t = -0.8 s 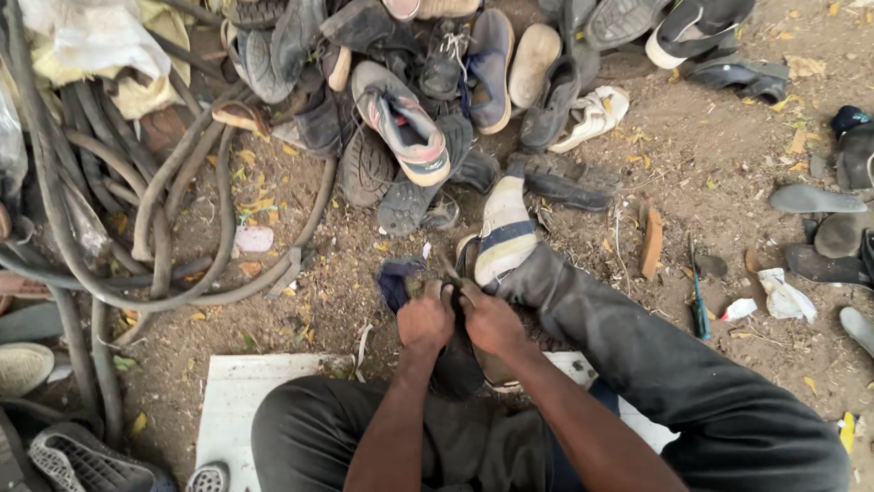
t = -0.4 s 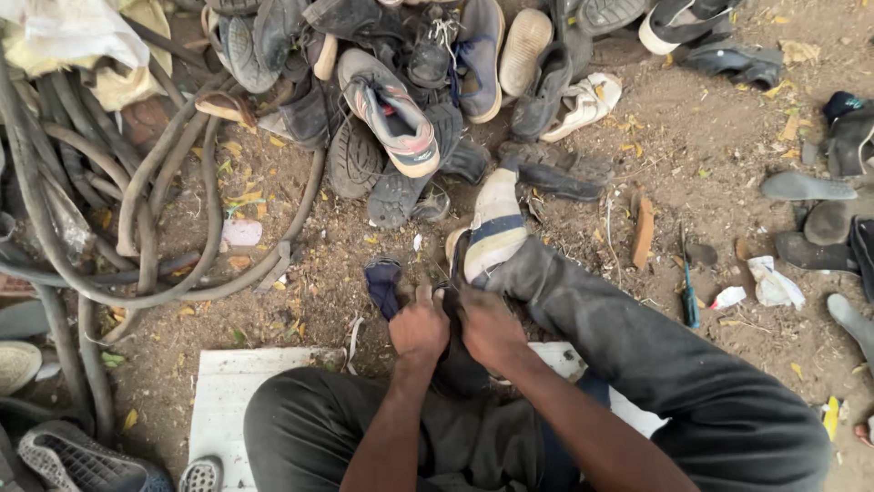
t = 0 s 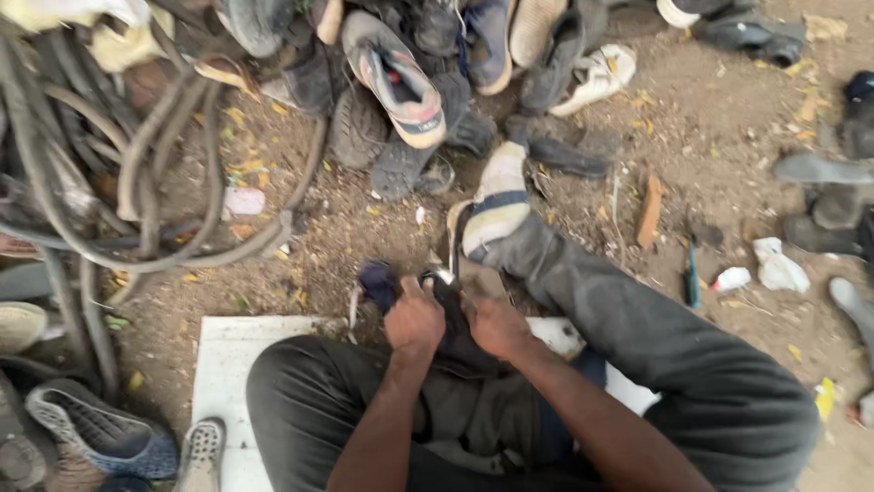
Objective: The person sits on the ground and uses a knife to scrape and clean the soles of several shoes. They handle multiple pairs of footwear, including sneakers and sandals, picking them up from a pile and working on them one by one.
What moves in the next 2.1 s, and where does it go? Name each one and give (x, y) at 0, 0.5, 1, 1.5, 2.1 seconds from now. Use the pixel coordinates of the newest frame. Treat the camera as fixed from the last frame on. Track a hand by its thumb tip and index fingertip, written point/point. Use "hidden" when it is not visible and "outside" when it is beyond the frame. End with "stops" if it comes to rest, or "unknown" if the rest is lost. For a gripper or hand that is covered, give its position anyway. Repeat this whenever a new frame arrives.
dark fabric shoe upper: (444, 317) (433, 340) (412, 380) (396, 419) (380, 460)
knife: (462, 295) (466, 307) (493, 339) (530, 366) (578, 372)
left hand: (430, 286)/(414, 289) (434, 317)/(417, 318) (442, 351)/(426, 350) (442, 397)/(425, 390) (431, 445)/(414, 435)
right hand: (467, 315)/(469, 314) (492, 331)/(484, 308) (507, 359)/(490, 331) (556, 386)/(535, 359) (603, 404)/(578, 372)

